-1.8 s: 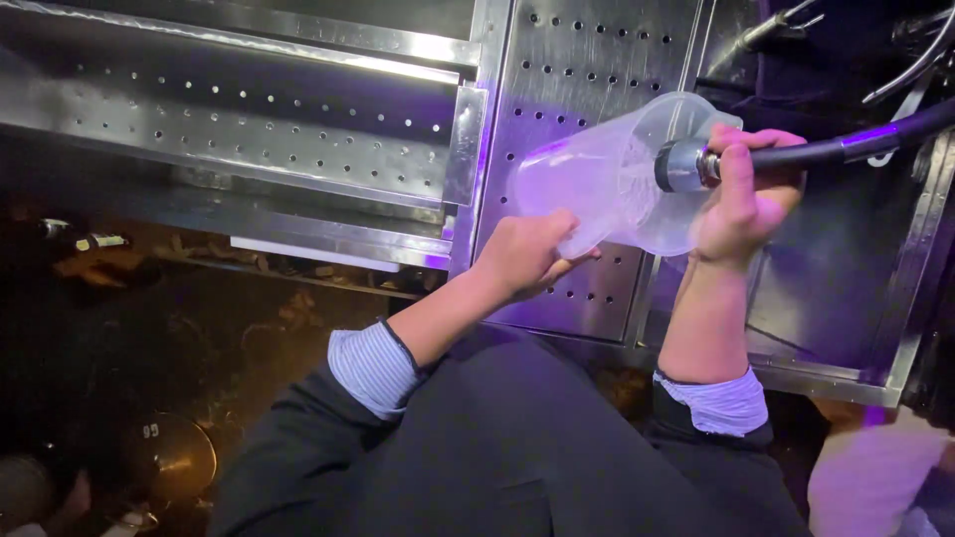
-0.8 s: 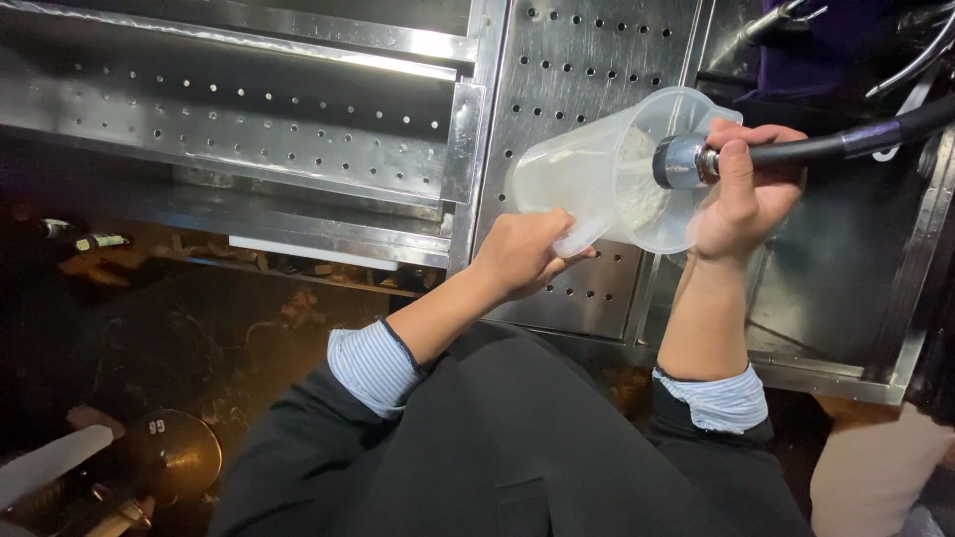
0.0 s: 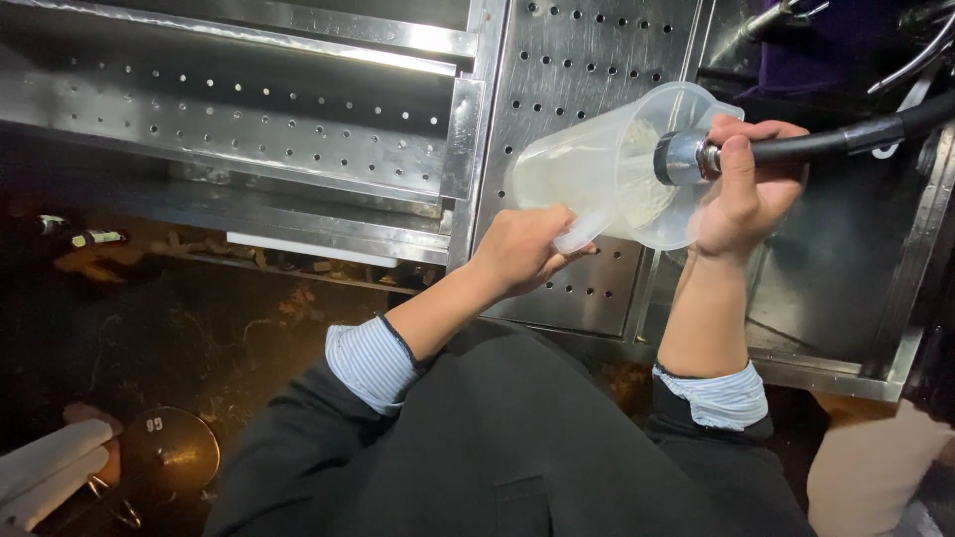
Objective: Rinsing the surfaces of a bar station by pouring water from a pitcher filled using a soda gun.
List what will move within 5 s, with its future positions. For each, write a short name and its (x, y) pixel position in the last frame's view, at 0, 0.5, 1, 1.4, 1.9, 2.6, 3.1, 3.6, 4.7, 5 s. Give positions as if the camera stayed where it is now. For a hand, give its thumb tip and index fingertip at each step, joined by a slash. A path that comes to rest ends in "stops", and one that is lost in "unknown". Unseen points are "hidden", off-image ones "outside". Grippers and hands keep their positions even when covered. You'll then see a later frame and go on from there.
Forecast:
translucent plastic pitcher: (619, 167) (620, 167) (619, 167) (620, 167) (624, 173) (631, 172) (627, 179) (608, 172) (594, 201) (564, 206)
soda gun nozzle on black hose: (706, 158) (705, 159) (704, 158) (703, 157) (711, 152) (711, 152) (714, 153) (782, 247) (716, 238) (716, 238)
left hand: (587, 251)/(567, 230) (587, 251)/(565, 231) (587, 251)/(561, 236) (585, 250)/(563, 233) (574, 255)/(555, 239) (572, 243)/(556, 231) (580, 252)/(554, 243) (553, 253)/(535, 247) (446, 266)/(454, 254) (284, 214)/(287, 202)
right hand: (737, 138)/(751, 134) (737, 138)/(750, 134) (736, 139)/(750, 134) (736, 139)/(750, 133) (813, 132)/(824, 115) (882, 53)/(924, 40) (833, 149)/(779, 126) (914, 244)/(821, 236) (577, 283)/(562, 298) (559, 287)/(547, 309)

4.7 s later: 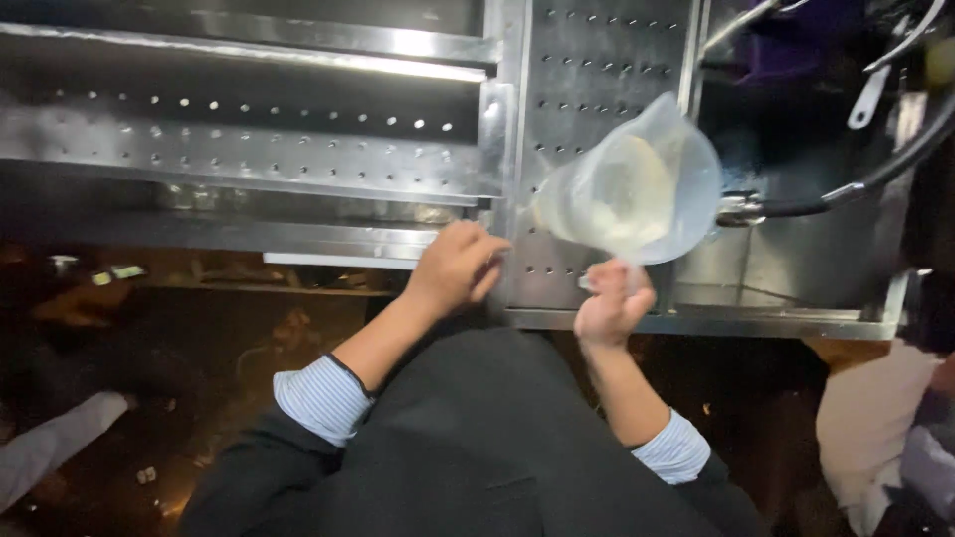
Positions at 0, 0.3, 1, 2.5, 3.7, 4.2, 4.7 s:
translucent plastic pitcher: (630, 188) (609, 194) (407, 172) (365, 147) (446, 157) (560, 175) (592, 168)
left hand: (495, 264)/(504, 251) (328, 230)/(331, 218) (93, 184)/(96, 176) (72, 179)/(82, 178) (94, 184)/(94, 180) stops
right hand: (621, 266)/(607, 282) (613, 270)/(602, 292) (433, 212)/(463, 239) (382, 178)/(430, 187) (461, 182)/(503, 191) (570, 184)/(582, 181) (599, 167)/(614, 183)

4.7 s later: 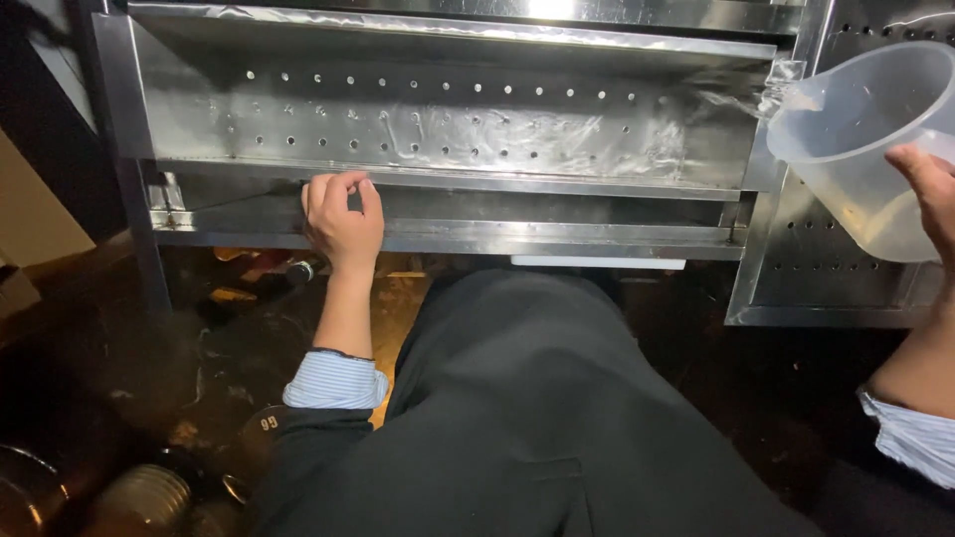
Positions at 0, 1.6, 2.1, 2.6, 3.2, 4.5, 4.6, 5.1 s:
translucent plastic pitcher: (868, 146) hidden (471, 51) (884, 111) outside outside outside outside
left hand: (359, 183)/(364, 180) (356, 185)/(359, 189) (358, 189)/(362, 183) (621, 231)/(627, 218) outside outside/(912, 212) outside/(928, 220) outside/(934, 223)

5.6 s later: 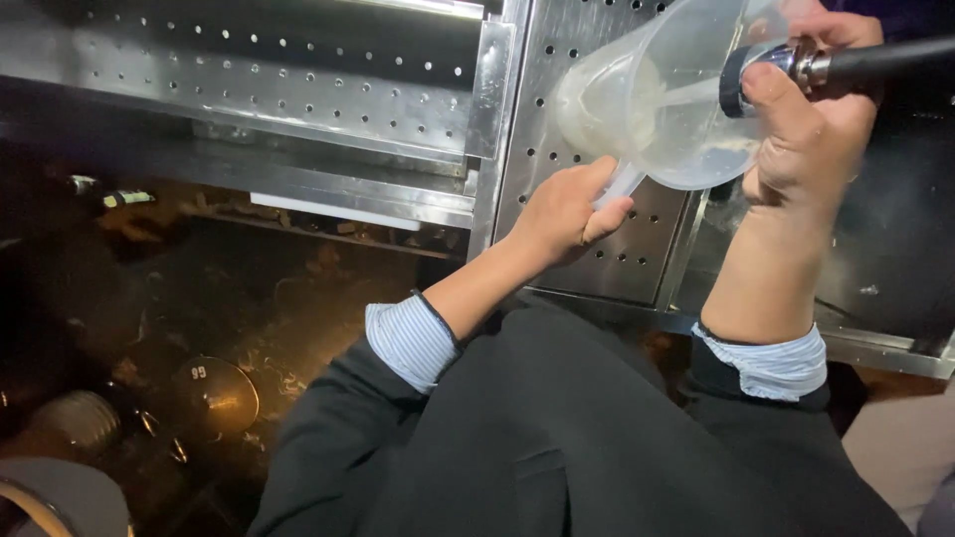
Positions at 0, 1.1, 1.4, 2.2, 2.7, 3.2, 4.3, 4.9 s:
translucent plastic pitcher: (668, 92) (681, 91) (682, 91) (685, 95) stops
soda gun nozzle on black hose: (801, 72) (760, 97) (762, 96) (767, 78) stops
left hand: (630, 197)/(599, 200) (646, 194)/(610, 192) (645, 196)/(605, 191) (635, 206)/(592, 198) (637, 207)/(594, 195) (635, 207)/(597, 204) (624, 210)/(584, 209) (619, 203)/(577, 205)
right hand: (747, 72)/(802, 34) (716, 98)/(751, 62) (717, 95)/(754, 60) (895, 127)/(876, 72) (867, 115)/(849, 78) (852, 114)/(840, 84) (861, 101)/(868, 78) outside

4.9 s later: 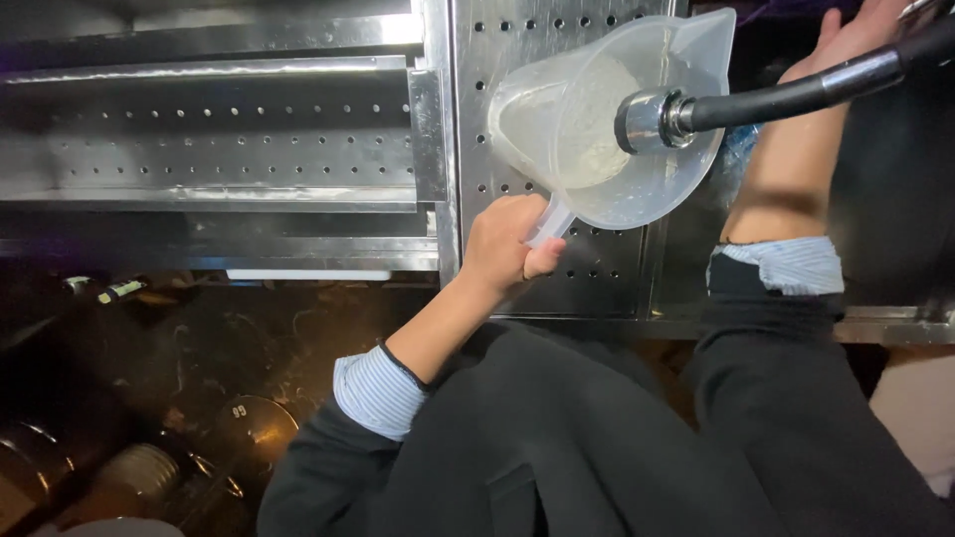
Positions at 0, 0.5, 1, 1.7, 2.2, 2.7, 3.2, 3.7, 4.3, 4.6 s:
translucent plastic pitcher: (612, 122) (612, 111) (597, 114) (600, 113) (593, 115) (593, 110) (592, 115) (600, 113) (550, 105) (554, 100)
soda gun nozzle on black hose: (675, 118) (675, 118) (675, 118) (675, 118) (675, 118) (675, 118) (675, 118) (675, 118) (798, 200) (713, 184)
left hand: (559, 240)/(527, 238) (558, 228)/(534, 225) (554, 229)/(523, 228) (554, 230)/(524, 231) (551, 226)/(522, 225) (546, 224)/(517, 225) (546, 224)/(519, 227) (551, 225)/(520, 225) (505, 216)/(492, 217) (512, 218)/(506, 220)
right hand: outside outside outside outside outside outside outside outside outside (789, 174)/(809, 171)

